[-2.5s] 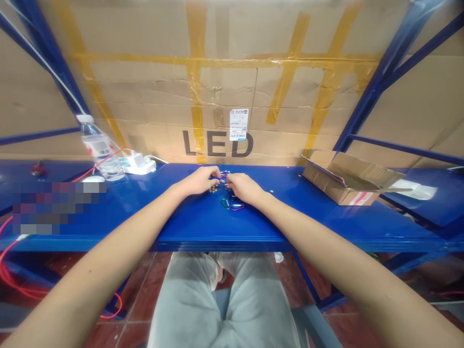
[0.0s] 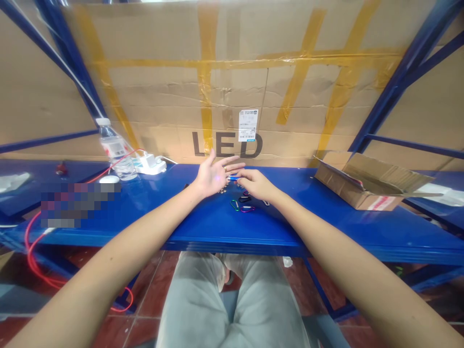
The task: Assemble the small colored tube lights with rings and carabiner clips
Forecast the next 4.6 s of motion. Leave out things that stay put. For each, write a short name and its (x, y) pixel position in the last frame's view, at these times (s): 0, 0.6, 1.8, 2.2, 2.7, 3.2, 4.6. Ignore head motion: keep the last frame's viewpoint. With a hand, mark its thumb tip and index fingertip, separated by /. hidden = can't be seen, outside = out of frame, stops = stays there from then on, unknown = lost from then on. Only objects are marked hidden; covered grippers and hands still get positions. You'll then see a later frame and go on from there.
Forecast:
left hand: (232, 155)/(241, 157) (220, 150)/(242, 159) (218, 149)/(244, 162) (218, 149)/(244, 162) (218, 149)/(244, 163) (218, 149)/(245, 163) (215, 147)/(236, 156)

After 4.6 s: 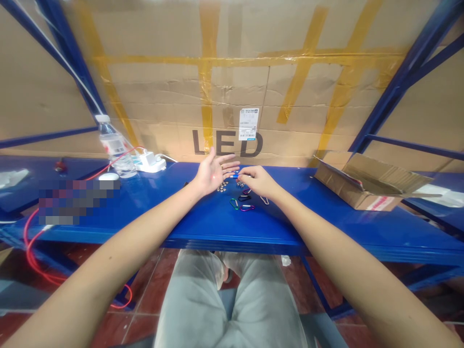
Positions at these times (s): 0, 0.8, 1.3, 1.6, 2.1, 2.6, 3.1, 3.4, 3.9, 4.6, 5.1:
blue mini tube light: (238, 175) (238, 174) (224, 168) (219, 174) (220, 173) (222, 173) (224, 172) (224, 172) (224, 172) (224, 172) hidden
left hand: (215, 145)/(237, 155) (236, 172)/(236, 168) (219, 169)/(219, 169) (215, 174)/(215, 175) (215, 177)/(215, 177) (214, 177)/(214, 177) (215, 177)/(214, 177) (210, 173)/(210, 173) (204, 194)/(208, 181) (216, 174)/(220, 176) (226, 181)/(230, 185)
right hand: (240, 177)/(238, 184) (241, 177)/(241, 173) (232, 170)/(230, 167) (230, 174)/(224, 175) (228, 180)/(227, 182) (237, 180)/(233, 183) (236, 174)/(234, 177) (242, 170)/(239, 173) (244, 169)/(242, 171) (234, 172)/(234, 170) (233, 172)/(232, 171)

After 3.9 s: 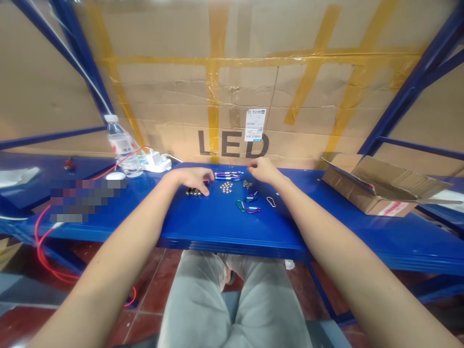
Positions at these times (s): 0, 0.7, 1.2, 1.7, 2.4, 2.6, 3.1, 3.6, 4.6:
left hand: (209, 195)/(213, 182) (222, 175)/(225, 177) (231, 182)/(235, 186) (233, 185)/(236, 188) (233, 187)/(234, 190) (231, 187)/(234, 191) (235, 189)/(236, 187) (230, 193)/(235, 190) (235, 173)/(237, 173)
right hand: (250, 170)/(247, 172) (240, 173)/(239, 171) (238, 173)/(238, 172) (239, 173)/(239, 173) (239, 174)/(239, 175) (238, 174)/(239, 175) (239, 173)/(240, 173) (237, 175)/(238, 174) (239, 177)/(233, 176)

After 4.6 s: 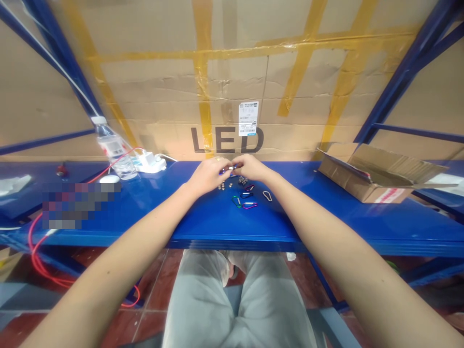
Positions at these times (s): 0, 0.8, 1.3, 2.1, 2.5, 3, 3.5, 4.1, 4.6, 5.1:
purple mini tube light: (234, 166) (234, 165) (234, 166) (233, 164) (235, 174) stops
left hand: (230, 169)/(232, 169) (230, 169)/(232, 170) (230, 170)/(233, 168) (223, 171)/(226, 173) (231, 186)/(231, 186) (226, 185)/(228, 187) (234, 183)/(228, 186) (227, 185)/(228, 185) (234, 185)/(234, 186) (230, 175)/(231, 175)
right hand: (234, 173)/(228, 172) (235, 169)/(230, 171) (235, 168)/(231, 171) (234, 169)/(230, 167) (235, 182)/(233, 179) (238, 184)/(231, 182) (238, 185)/(232, 183) (239, 184)/(234, 181) stops

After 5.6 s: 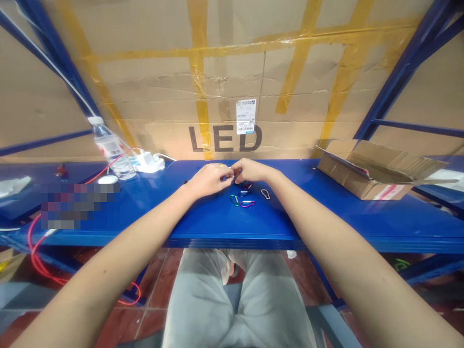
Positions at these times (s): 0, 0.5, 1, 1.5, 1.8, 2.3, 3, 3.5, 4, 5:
purple mini tube light: (235, 176) (234, 176) (235, 174) (235, 175) (235, 176) (234, 175) (228, 164) (221, 161) (228, 165) (228, 170)
small metal end cap with ring: hidden hidden hidden hidden hidden hidden hidden (244, 177) (234, 163) (233, 169)
left hand: (231, 178)/(232, 180) (230, 177)/(233, 177) (229, 182)/(228, 184) (227, 184)/(228, 187) (225, 176)/(229, 176) (230, 172)/(234, 171) (227, 164)/(227, 166) (225, 162)/(226, 162) (231, 168)/(232, 168) (229, 168)/(229, 174)
right hand: (238, 183)/(231, 181) (238, 182)/(232, 180) (239, 179)/(235, 176) (239, 181)/(235, 177) (238, 182)/(234, 178) (236, 182)/(233, 179) (232, 173)/(231, 165) (247, 180)/(244, 180) (236, 162)/(236, 163) (235, 170)/(238, 175)

